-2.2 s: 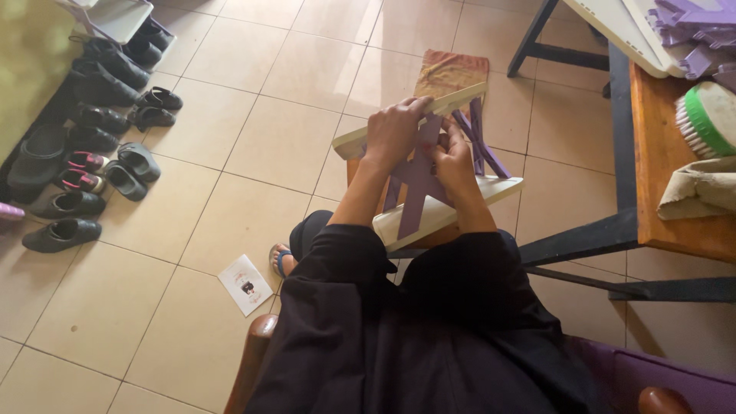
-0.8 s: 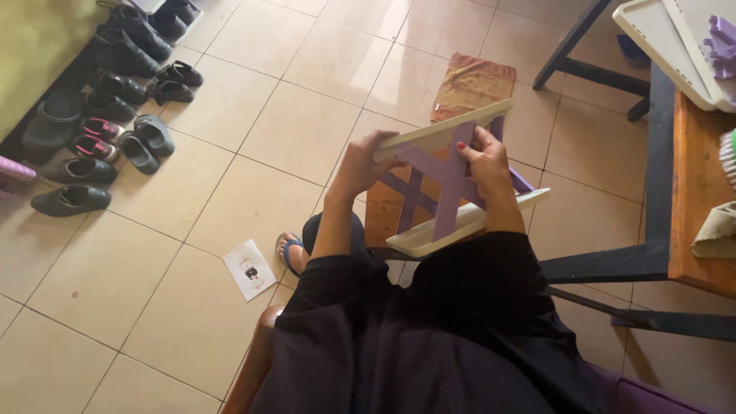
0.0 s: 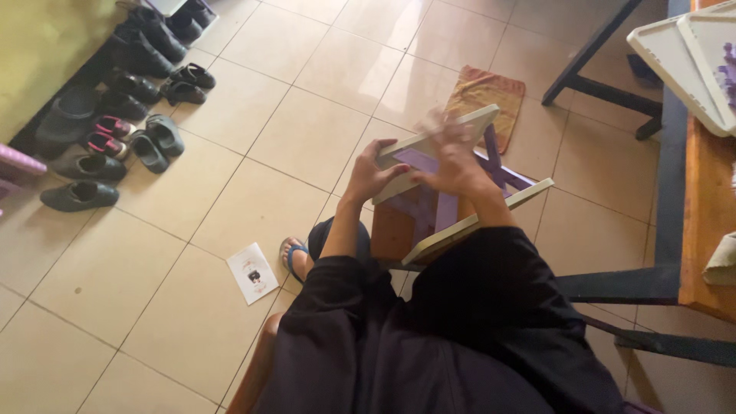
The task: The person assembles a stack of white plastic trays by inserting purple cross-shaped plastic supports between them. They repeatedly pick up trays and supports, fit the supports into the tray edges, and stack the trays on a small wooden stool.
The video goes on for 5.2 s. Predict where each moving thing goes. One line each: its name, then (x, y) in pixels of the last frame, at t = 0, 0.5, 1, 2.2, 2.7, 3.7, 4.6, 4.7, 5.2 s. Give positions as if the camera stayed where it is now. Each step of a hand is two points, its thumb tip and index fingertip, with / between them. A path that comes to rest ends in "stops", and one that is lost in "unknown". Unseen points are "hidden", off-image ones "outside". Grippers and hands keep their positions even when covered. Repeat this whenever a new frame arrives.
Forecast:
white tray stack with purple supports: (458, 184) (450, 177) (454, 177) (486, 147) (469, 167) (456, 150) (451, 176) stops
left hand: (407, 170)/(393, 143) (402, 162)/(387, 146) (441, 174)/(406, 126) (434, 158)/(397, 141) (399, 172)/(390, 155) (418, 145)/(388, 115) (388, 145)/(391, 157) (389, 151)/(388, 156) (384, 150)/(386, 153)
right hand: (418, 179)/(422, 125) (401, 169)/(397, 142) (477, 158)/(446, 110) (575, 164)/(551, 145) (520, 171)/(531, 148) (528, 191)/(543, 178) (514, 139)/(507, 130) (509, 142)/(504, 130) (502, 161)/(505, 146)

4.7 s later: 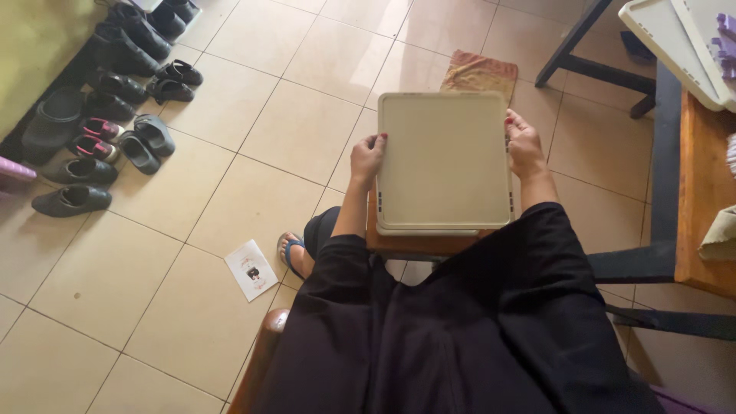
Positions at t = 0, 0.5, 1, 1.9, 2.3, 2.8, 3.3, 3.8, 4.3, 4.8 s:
purple cross-shaped support: hidden hidden outside outside outside (423, 143) (427, 153) (435, 130) (405, 146) (389, 141)
left hand: (384, 135)/(383, 140) (379, 134)/(381, 137) (382, 142)/(364, 134) (447, 182)/(435, 161) (449, 177)/(441, 159) (402, 149)/(414, 134) (414, 165)/(420, 138) (373, 146)/(385, 139) (369, 144)/(385, 139) (366, 144)/(381, 136)
right hand: (507, 123)/(503, 110) (500, 143)/(504, 127) (626, 127)/(623, 120) outside outside (465, 175)/(470, 177) (452, 161)/(432, 153) (427, 143)/(426, 135) (398, 160)/(397, 139) (388, 158)/(384, 128)

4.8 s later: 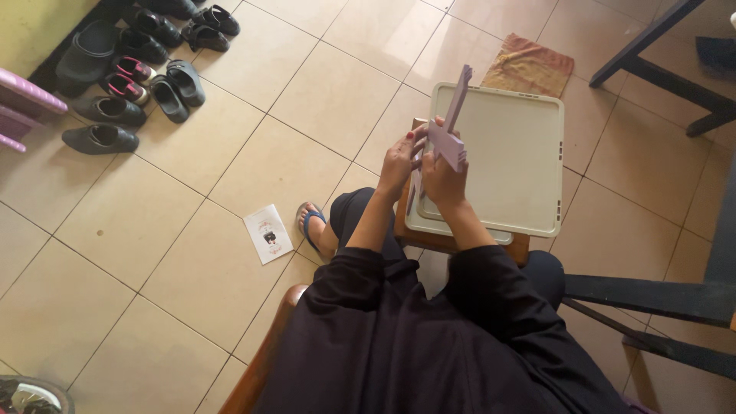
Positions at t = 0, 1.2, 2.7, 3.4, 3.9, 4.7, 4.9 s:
purple cross-shaped support: hidden hidden outside (701, 141) (660, 228) (611, 204) (613, 204)
left hand: (409, 134)/(424, 128) (474, 198)/(454, 168) (515, 253)/(540, 228) (542, 244)/(551, 205) (559, 233)/(569, 231) (501, 212)/(509, 207) (501, 212)/(509, 207)
right hand: (432, 154)/(434, 121) (549, 145)/(551, 158) outside outside (608, 209)/(634, 184) (582, 191)/(584, 178) (584, 193)/(589, 178)

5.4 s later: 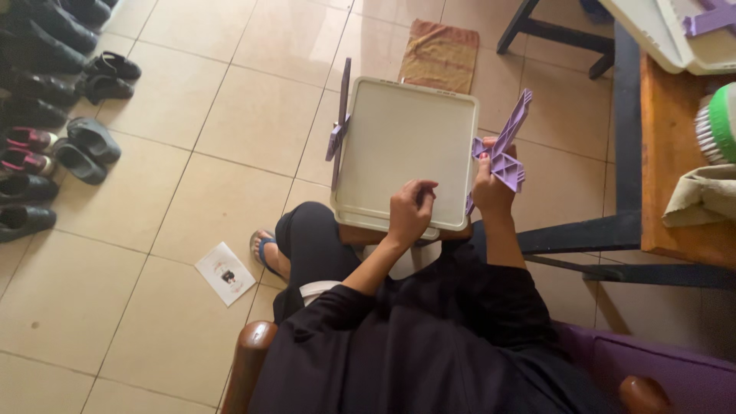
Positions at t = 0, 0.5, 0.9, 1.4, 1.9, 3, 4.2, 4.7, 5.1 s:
purple cross-shaped support: hidden hidden outside outside outside (528, 78) (455, 90) (435, 60) (438, 62)
left hand: (429, 190)/(434, 185) (432, 194)/(437, 189) (436, 198)/(442, 190) (423, 198)/(427, 191) (425, 201)/(428, 194) (445, 161)/(445, 149) (428, 164)/(414, 132) (411, 183)/(407, 165) (412, 182)/(409, 165)
right hand: (487, 158)/(487, 145) (479, 170)/(482, 156) (561, 133)/(563, 119) (681, 67)/(686, 62) (697, 80)/outside (595, 70)/(600, 63) (447, 95)/(448, 91) (440, 71)/(436, 72) (445, 74)/(438, 77)

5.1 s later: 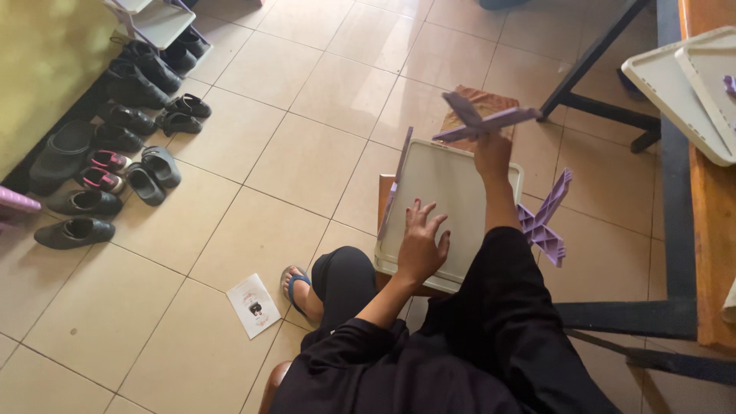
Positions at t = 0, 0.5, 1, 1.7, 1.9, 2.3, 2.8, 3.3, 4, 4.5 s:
left hand: (446, 234)/(444, 217) (446, 234)/(444, 216) (446, 234)/(444, 216) (428, 146)/(435, 138) (427, 145)/(434, 138) (423, 151)/(430, 145) (422, 147)/(417, 130) (445, 138)/(451, 131) (448, 161)/(436, 136) (401, 236)/(375, 217)
right hand: (484, 132)/(477, 134) (482, 135)/(476, 138) (479, 136)/(477, 136) (474, 139)/(472, 140) (477, 140)/(475, 140) (470, 142)/(471, 145) (467, 146)/(481, 133) (452, 132)/(473, 132) (471, 131)/(493, 124) (522, 275)/(518, 277)

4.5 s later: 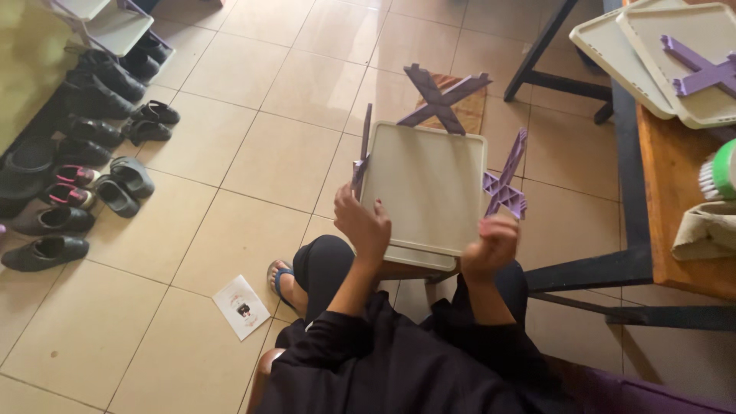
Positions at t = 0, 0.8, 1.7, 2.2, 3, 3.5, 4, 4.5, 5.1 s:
white tray stack with purple supports: (422, 191) (422, 177) (418, 167) (421, 169) (420, 177) (411, 188) stops
purple cross-shaped support: (361, 163) (361, 163) (446, 205) (441, 210) (471, 201) (491, 196) stops
purple cross-shaped support: (504, 189) (504, 189) (504, 189) (504, 189) (382, 111) (352, 161) stops
purple cross-shaped support: (439, 103) (439, 103) (492, 122) (498, 121) (495, 107) (441, 102) stops
white plastic tray: (684, 63) (684, 63) (684, 63) (684, 63) (702, 49) (711, 48) outside outside outside
white plastic tray: (615, 55) (615, 55) (615, 55) (615, 55) (615, 55) (615, 55) (615, 55) (615, 55) (642, 12)
left hand: (377, 203)/(351, 187) (391, 137)/(379, 113) (435, 193)/(451, 205) (436, 205)/(446, 206) (464, 217)/(473, 202) (490, 207)/(481, 173) (494, 220)/(476, 175) (491, 222)/(478, 175) (484, 230)/(476, 185)
right hand: (490, 227)/(487, 230) (502, 214)/(503, 211) (479, 133)/(478, 122) (484, 131)/(485, 125) (648, 104)/(663, 89) (710, 93)/(696, 99) outside (640, 124)/(693, 78) (634, 78)/(661, 69)

